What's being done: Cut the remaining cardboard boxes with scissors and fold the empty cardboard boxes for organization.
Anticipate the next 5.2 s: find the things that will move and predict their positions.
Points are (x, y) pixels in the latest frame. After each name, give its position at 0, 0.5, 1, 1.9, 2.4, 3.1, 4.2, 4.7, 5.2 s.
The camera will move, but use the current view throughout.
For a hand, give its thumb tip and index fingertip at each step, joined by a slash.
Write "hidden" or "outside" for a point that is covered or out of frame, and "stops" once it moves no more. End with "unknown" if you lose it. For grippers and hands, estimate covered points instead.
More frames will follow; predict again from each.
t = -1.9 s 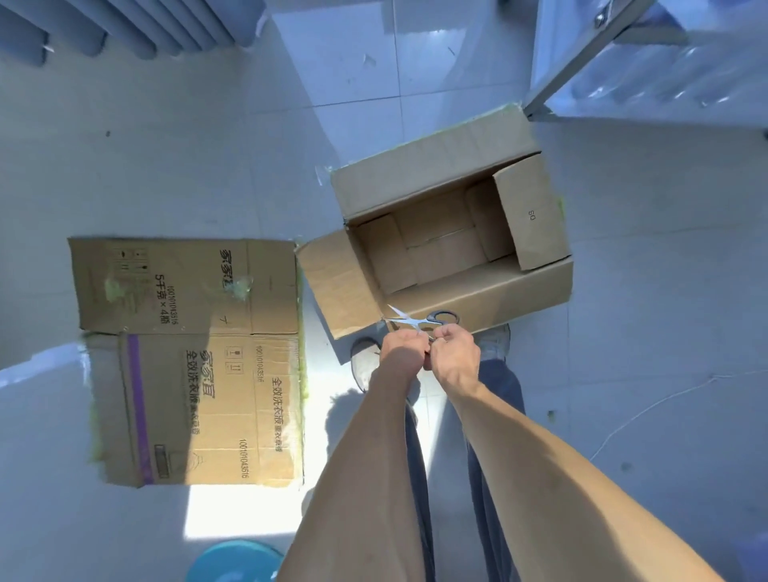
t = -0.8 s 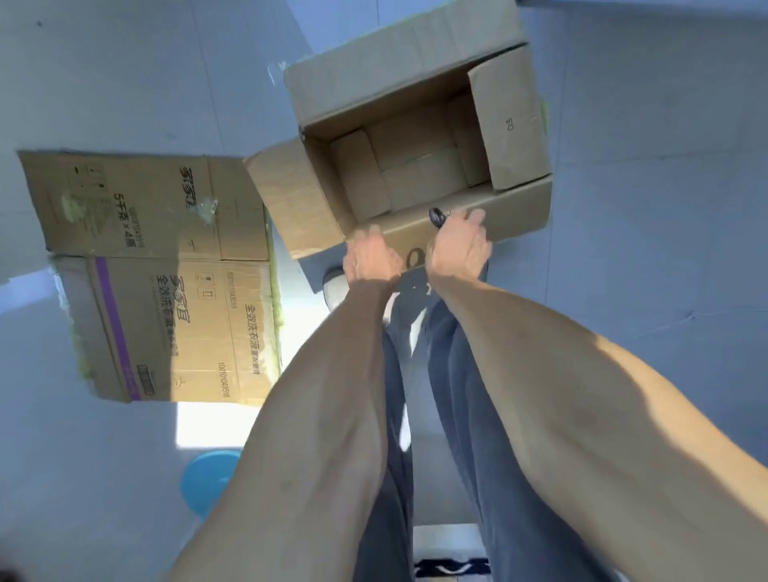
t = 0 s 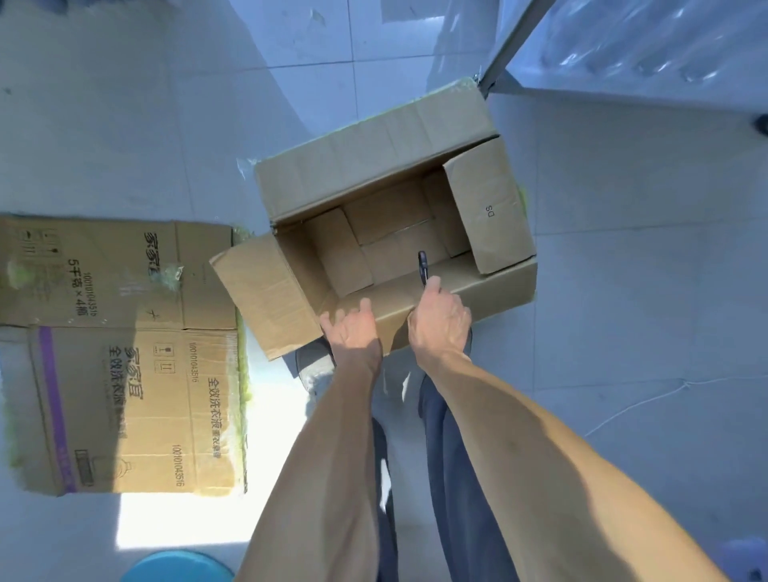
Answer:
black-handled scissors: (424, 274) (426, 258) (396, 261) (420, 295) (430, 280) (312, 234) (198, 130) (232, 149) (337, 273)
CLEAR cardboard box with yellow-green tape: (384, 228) (380, 233) (322, 263) (287, 258) (264, 250) (266, 248) (274, 243) (301, 246) (336, 249)
left hand: (360, 337)/(366, 314) (292, 305)/(304, 288) (268, 357)/(263, 349) (328, 326)/(311, 294) (356, 302)/(288, 296) (248, 335)/(231, 325) (192, 150)/(153, 163) (220, 153)/(184, 169) (229, 157)/(187, 170)
right hand: (429, 303)/(430, 294) (426, 283)/(431, 279) (397, 284)/(392, 285) (410, 313)/(416, 312) (440, 296)/(435, 296) (333, 260)/(334, 248) (222, 146)/(220, 159) (249, 170)/(249, 168) (364, 291)/(355, 293)

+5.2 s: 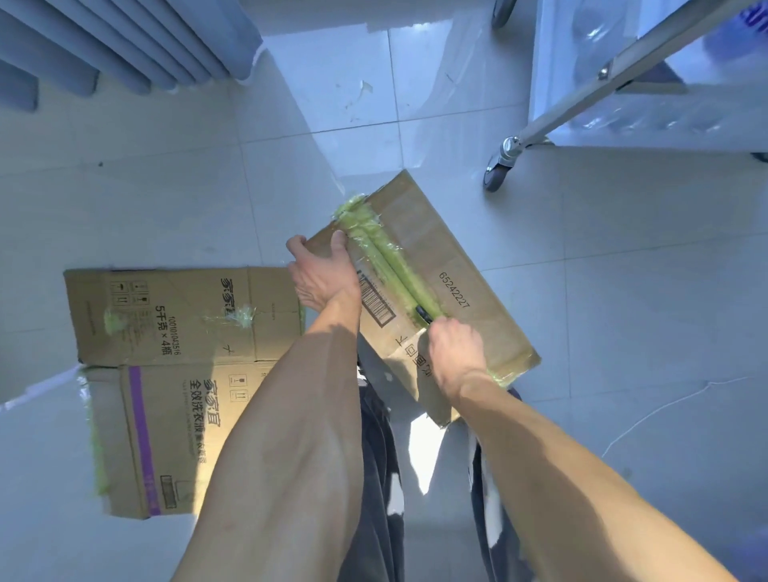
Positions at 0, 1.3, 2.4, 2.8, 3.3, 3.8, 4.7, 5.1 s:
black-handled scissors: (426, 318) (472, 304) (462, 387) (504, 377) (483, 345) (444, 342) (422, 318) (433, 273)
CLEAR cardboard box with yellow-green tape: (414, 294) (436, 244) (415, 284) (417, 287) (409, 289) (409, 289) (409, 289) (407, 297)
left hand: (340, 233)/(302, 243) (434, 310)/(415, 325) (404, 343)/(370, 349) (384, 365)/(377, 357) (457, 382)/(464, 383) (416, 359)/(419, 350) (393, 337)/(410, 326) (364, 307)/(350, 267)
right hand: (451, 332)/(441, 333) (492, 325)/(484, 331) (465, 410)/(466, 414) (495, 394)/(496, 395) (488, 352)/(485, 341) (473, 346)/(469, 337) (408, 327)/(427, 325) (447, 291)/(454, 277)

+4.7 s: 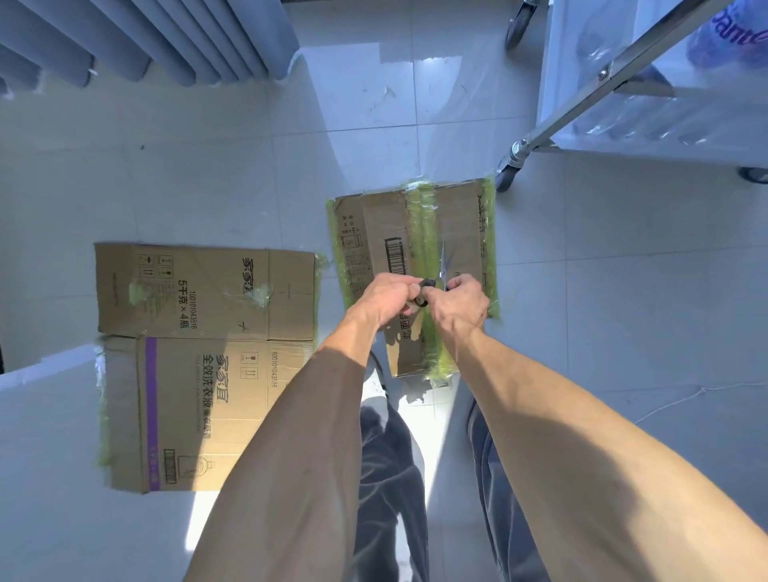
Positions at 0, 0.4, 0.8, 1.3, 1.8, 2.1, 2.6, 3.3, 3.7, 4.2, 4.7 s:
black-handled scissors: (439, 280) (451, 240) (433, 191) (464, 204) (452, 187) (442, 185) (455, 191) (438, 179) (435, 177) (419, 200) (427, 196)
CLEAR cardboard box with yellow-green tape: (420, 270) (421, 274) (428, 258) (420, 253) (420, 250) (414, 256) (419, 267) (420, 274) stops
left hand: (411, 297)/(427, 289) (385, 272)/(374, 236) (405, 235)/(371, 220) (408, 235)/(398, 219) (421, 230)/(378, 199) (411, 225)/(366, 196) (416, 242)/(367, 212) (419, 258)/(367, 224) (417, 263)/(365, 230) (411, 262)/(363, 230) (422, 230)/(356, 214)
right hand: (426, 286)/(443, 286) (463, 257)/(469, 244) (440, 208)/(446, 192) (472, 220)/(473, 210) (473, 202)/(460, 194) (460, 208)/(450, 198) (468, 217)/(465, 210) (462, 201)/(454, 189) (448, 190)/(433, 180) (440, 195)/(434, 201) (444, 207)/(442, 207)

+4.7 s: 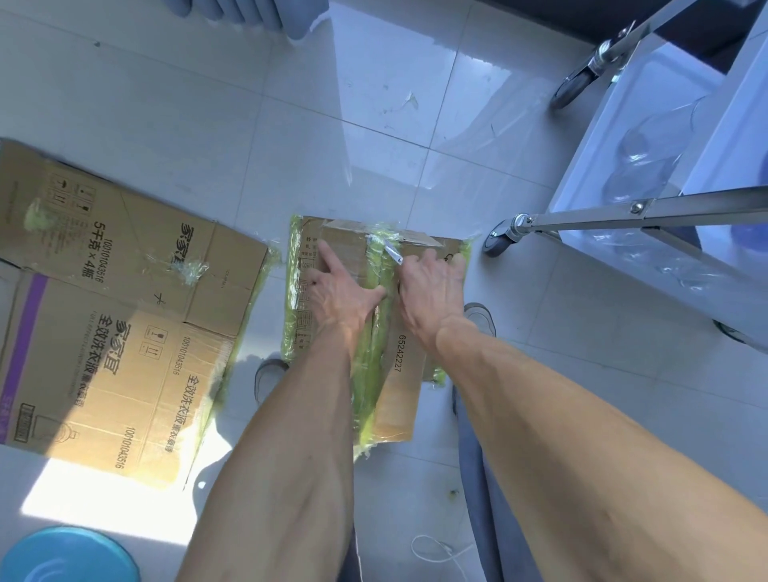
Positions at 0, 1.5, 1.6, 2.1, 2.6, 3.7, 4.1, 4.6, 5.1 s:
black-handled scissors: (400, 259) (425, 325) (425, 348) (426, 424) (396, 439) (428, 372) (446, 375) (451, 352) (452, 374)
CLEAR cardboard box with yellow-green tape: (372, 324) (377, 329) (377, 335) (395, 340) (364, 352) (296, 345) (324, 329) (351, 283) (364, 305)
left hand: (384, 287)/(315, 242) (355, 310)/(347, 268) (350, 313)/(360, 282) (380, 349)/(397, 344) (310, 366)/(321, 380) (324, 393)/(333, 384) (378, 337)/(365, 340) (397, 288)/(409, 247) (403, 302)/(404, 299)
right hand: (413, 279)/(412, 276) (417, 342)/(438, 336) (414, 365)/(440, 360) (412, 433)/(424, 438) (389, 446)/(405, 446) (405, 397)/(435, 377) (420, 392)/(446, 387) (440, 371)/(449, 360) (437, 400)/(447, 388)

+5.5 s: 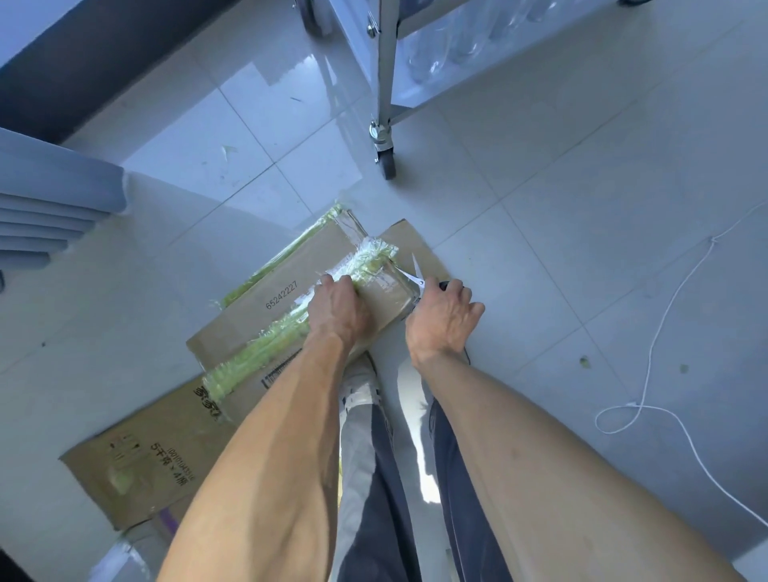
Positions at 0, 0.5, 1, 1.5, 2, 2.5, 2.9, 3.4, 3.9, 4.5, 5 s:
black-handled scissors: (422, 283) (411, 271) (425, 284) (446, 302) (436, 294) (441, 295) (450, 303) (453, 301) (435, 279) (424, 268) (414, 274)
CLEAR cardboard box with yellow-green tape: (306, 318) (303, 317) (310, 311) (315, 309) (318, 318) (322, 322) (325, 325) (324, 320) (327, 317) (322, 315) (309, 321)
left hand: (346, 295)/(344, 299) (352, 278)/(355, 297) (379, 281)/(359, 278) (379, 288)/(366, 293) (382, 285)/(369, 302) (376, 290)/(371, 312) (391, 311)/(385, 320) (385, 317)/(370, 314) (382, 307)/(369, 302) (373, 301)/(361, 297) (326, 332)/(330, 346)
right hand: (434, 306)/(430, 295) (427, 302)/(420, 289) (439, 308)/(434, 296) (465, 326)/(458, 307) (461, 319)/(448, 296) (466, 320)/(452, 296) (464, 325)/(454, 316) (472, 323)/(459, 314) (462, 298)/(448, 279) (451, 281)/(432, 279) (442, 292)/(422, 291)

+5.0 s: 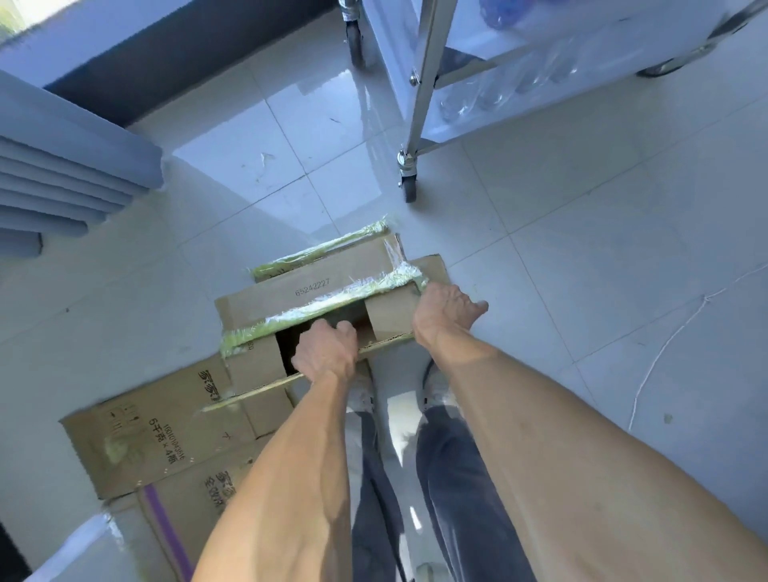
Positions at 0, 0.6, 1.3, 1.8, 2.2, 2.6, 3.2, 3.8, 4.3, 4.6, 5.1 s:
black-handled scissors: (424, 289) (343, 344) (286, 317) (282, 311) (270, 252) (364, 334) (447, 320) (417, 251) (399, 309) (438, 319) (432, 330)
CLEAR cardboard box with yellow-green tape: (324, 318) (320, 338) (319, 338) (319, 339) (281, 334) (282, 319) (351, 315) (331, 282) (300, 302) (305, 307) (310, 318)
left hand: (337, 330)/(338, 343) (267, 389)/(262, 382) (273, 371)/(281, 367) (287, 379)/(298, 408) (216, 338)/(204, 363) (260, 296)/(226, 272) (386, 344)/(383, 337) (370, 299)/(367, 300) (368, 316)/(344, 297) (369, 307)/(356, 312) (372, 314)/(360, 325)
right hand: (446, 308)/(429, 306) (352, 358)/(353, 346) (298, 330)/(296, 315) (303, 315)/(289, 297) (287, 272)/(284, 250) (354, 345)/(368, 342) (443, 335)/(451, 328) (415, 266)/(424, 255) (394, 320)/(399, 316) (445, 339)/(443, 325) (456, 353)/(442, 326)

